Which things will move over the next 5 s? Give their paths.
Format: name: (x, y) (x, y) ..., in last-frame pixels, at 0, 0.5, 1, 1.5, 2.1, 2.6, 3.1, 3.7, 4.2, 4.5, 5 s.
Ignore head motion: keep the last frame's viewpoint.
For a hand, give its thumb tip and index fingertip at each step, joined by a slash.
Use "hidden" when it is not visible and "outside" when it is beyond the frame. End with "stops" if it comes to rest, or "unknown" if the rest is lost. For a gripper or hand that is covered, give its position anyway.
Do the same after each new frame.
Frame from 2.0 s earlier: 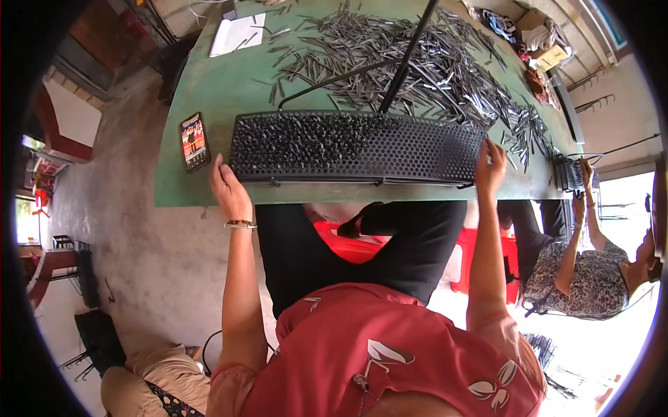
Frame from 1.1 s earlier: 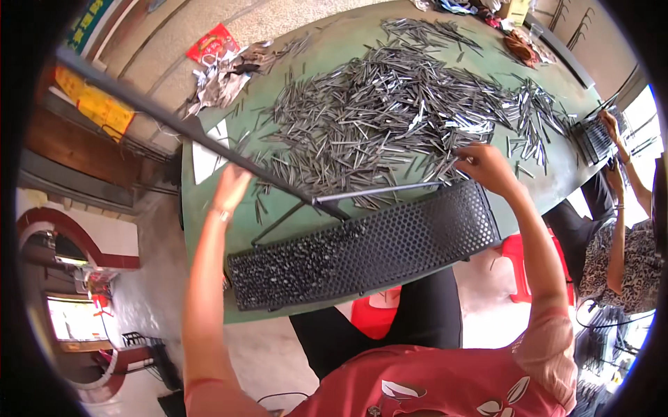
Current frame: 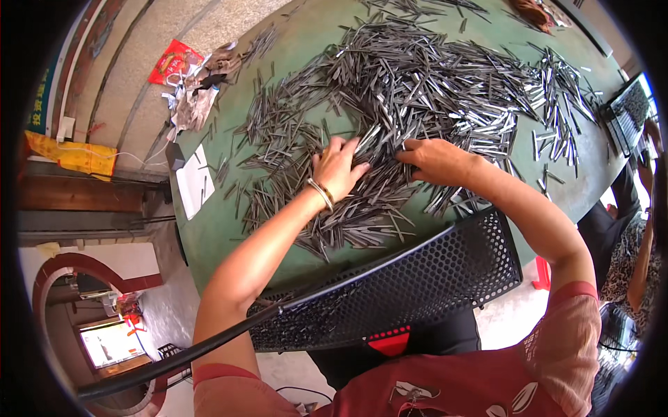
bundle of thin metal strips: hidden hidden (362, 137) (327, 147) (330, 130) (234, 142) (229, 348) (400, 363) (390, 345) (390, 347) (387, 350)
left hand: (367, 167)/(349, 134) (384, 167)/(351, 138) (366, 161)/(355, 155) (327, 119)/(316, 121) (329, 105)/(329, 108) (245, 122)/(250, 125) (245, 348)/(243, 332) (416, 372)/(417, 355) (400, 347)/(407, 331) (398, 351)/(404, 333) (399, 355)/(405, 334)
right hand: (417, 177)/(407, 161) (516, 182)/(514, 170) (533, 212)/(533, 206) (536, 203)/(535, 196) (535, 212)/(535, 206) (532, 205)/(532, 199) (318, 412)/outside (383, 370)/(375, 367) (377, 258)/(374, 250) (374, 267)/(370, 261) (384, 317)/(390, 307)

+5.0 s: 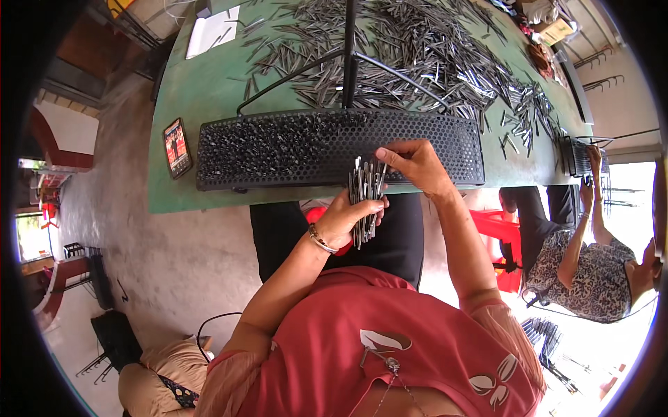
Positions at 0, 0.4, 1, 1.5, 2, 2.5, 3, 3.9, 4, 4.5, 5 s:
thin metal strip: hidden hidden hidden (376, 177) (388, 140) stops
right hand: (380, 156)/(380, 157) (405, 111)/(405, 106) (388, 112)/(388, 103) (385, 157)/(385, 157) (408, 105)/(408, 101) (404, 105)/(404, 100) (407, 108)/(408, 104) (394, 117)/(393, 109) (395, 117)/(393, 108) (398, 112)/(397, 106) (399, 114)/(398, 106)

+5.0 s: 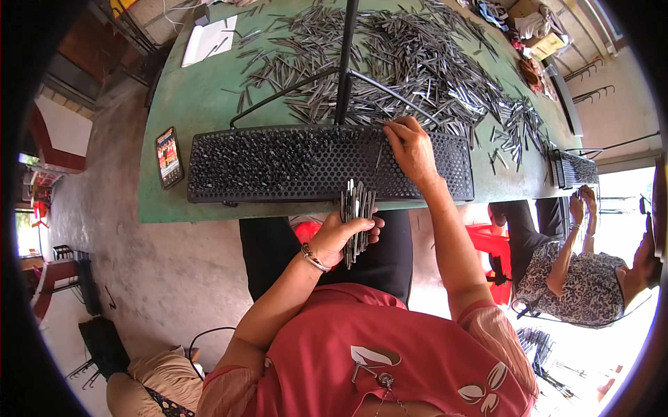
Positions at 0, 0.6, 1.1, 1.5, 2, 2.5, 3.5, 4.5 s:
right hand: (390, 131)/(389, 123) (390, 171)/(379, 162) (373, 129)/(370, 115) (372, 135)/(368, 122) (364, 161)/(367, 155) (373, 168)/(371, 169) (383, 124)/(382, 117) (380, 134)/(379, 126)

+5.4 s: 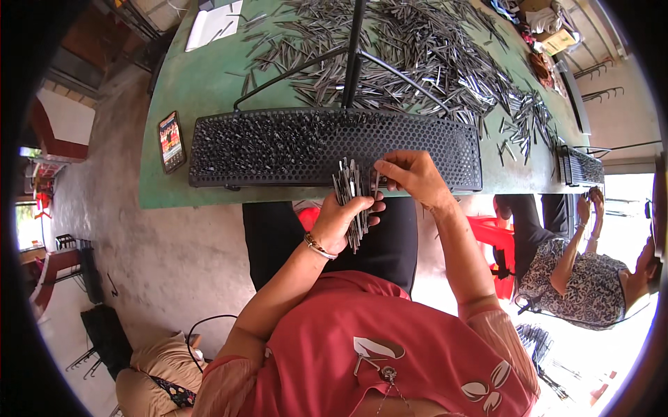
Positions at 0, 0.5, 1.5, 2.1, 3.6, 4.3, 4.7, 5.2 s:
right hand: (381, 164)/(379, 166) (378, 115)/(380, 105) (387, 111)/(387, 102) (380, 125)/(381, 116) (362, 116)/(361, 108) (361, 122)/(361, 115) (357, 128)/(354, 119) (351, 127)/(349, 120)

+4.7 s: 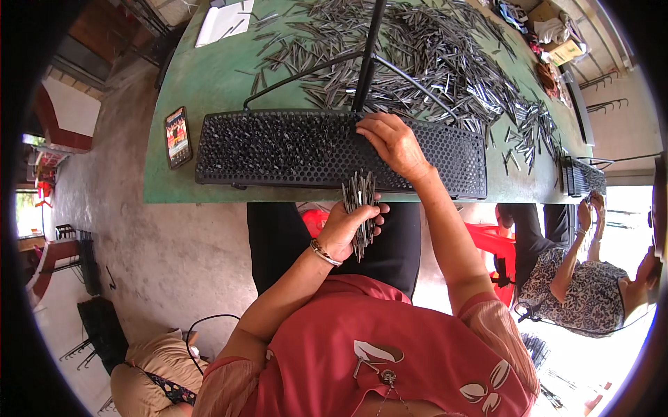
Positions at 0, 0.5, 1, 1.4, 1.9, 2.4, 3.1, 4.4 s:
thin metal strip: hidden hidden hidden (369, 183) (374, 149) (378, 127) hidden hidden
right hand: (366, 132)/(363, 123) (360, 131)/(359, 124) (374, 164)/(378, 165) (375, 168)/(376, 168) (387, 133)/(386, 133) (387, 122)/(390, 115) (379, 133)/(376, 121) (382, 132)/(377, 117)

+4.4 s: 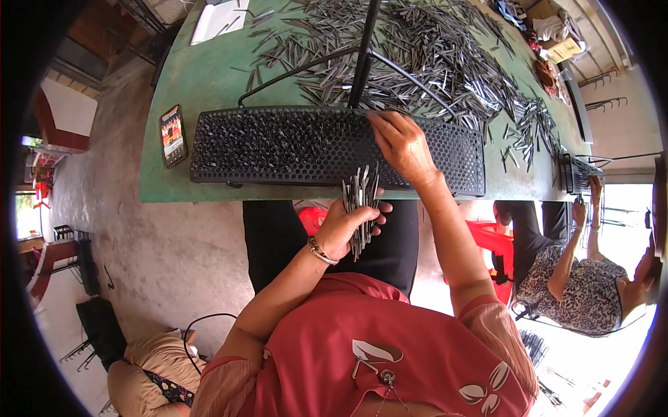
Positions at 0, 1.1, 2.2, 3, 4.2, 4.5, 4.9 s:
right hand: (379, 128)/(374, 114) (374, 130)/(373, 122) (377, 120)/(378, 115) (371, 148)/(372, 148) (365, 131)/(366, 125) (371, 154)/(376, 151) (387, 138)/(386, 138)

